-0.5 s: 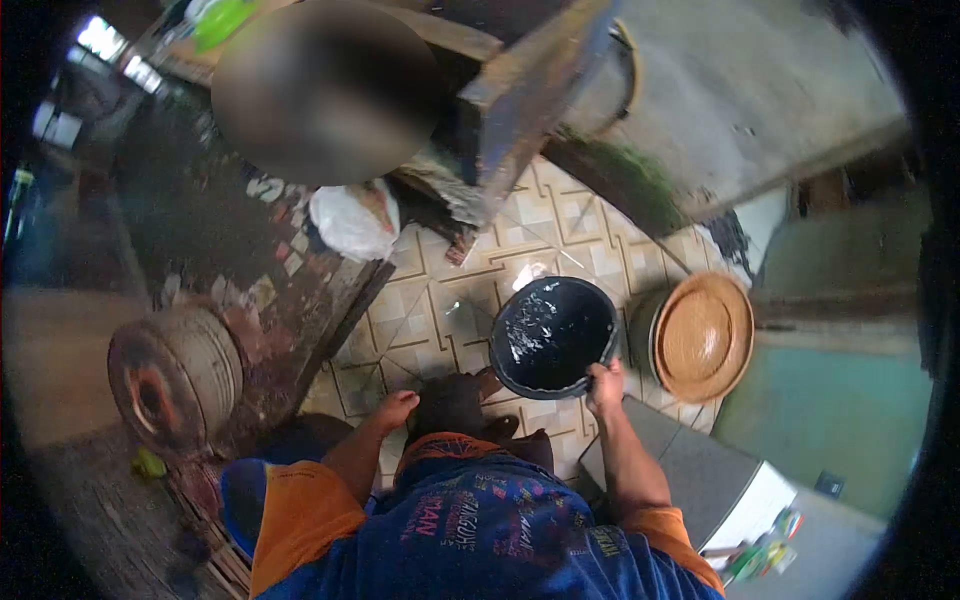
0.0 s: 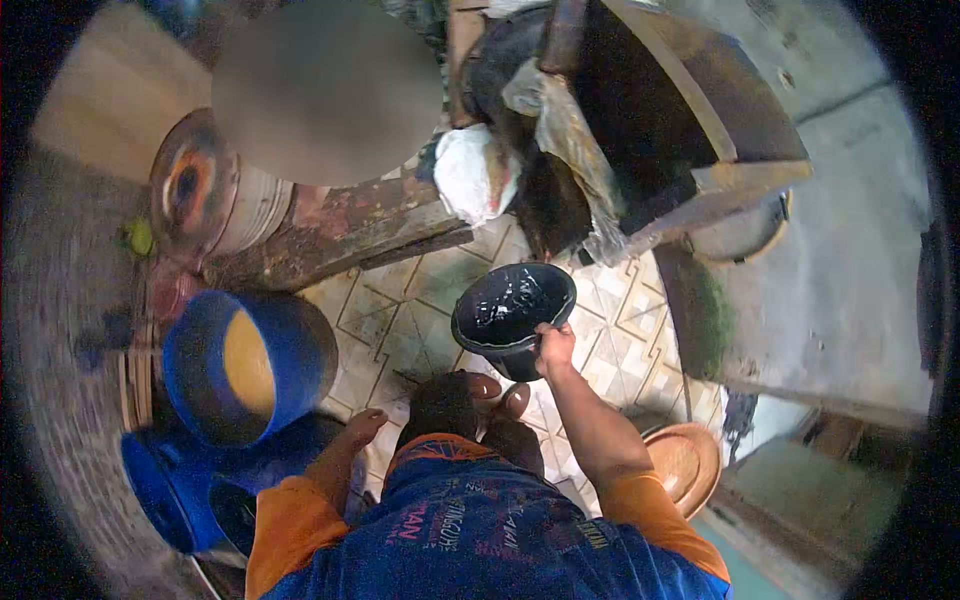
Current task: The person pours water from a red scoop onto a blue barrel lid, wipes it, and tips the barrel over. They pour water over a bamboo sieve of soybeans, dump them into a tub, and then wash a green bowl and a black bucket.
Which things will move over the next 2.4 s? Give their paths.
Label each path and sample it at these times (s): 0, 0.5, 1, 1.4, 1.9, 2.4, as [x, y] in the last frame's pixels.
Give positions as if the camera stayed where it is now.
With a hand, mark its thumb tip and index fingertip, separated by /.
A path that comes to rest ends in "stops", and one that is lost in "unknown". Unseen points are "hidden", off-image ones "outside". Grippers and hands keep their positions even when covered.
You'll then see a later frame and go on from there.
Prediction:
black bucket: [514, 318] [452, 294] [368, 277] [328, 281] [294, 325] [274, 404]
left hand: [388, 413]/[385, 412] [391, 450]/[393, 450] [382, 462]/[386, 459] [396, 476]/[401, 475] [466, 493]/[472, 490] [488, 501]/[492, 496]
right hand: [539, 322]/[545, 314] [461, 279]/[468, 271] [372, 267]/[380, 255] [328, 276]/[332, 261] [303, 341]/[294, 331] [310, 415]/[300, 408]

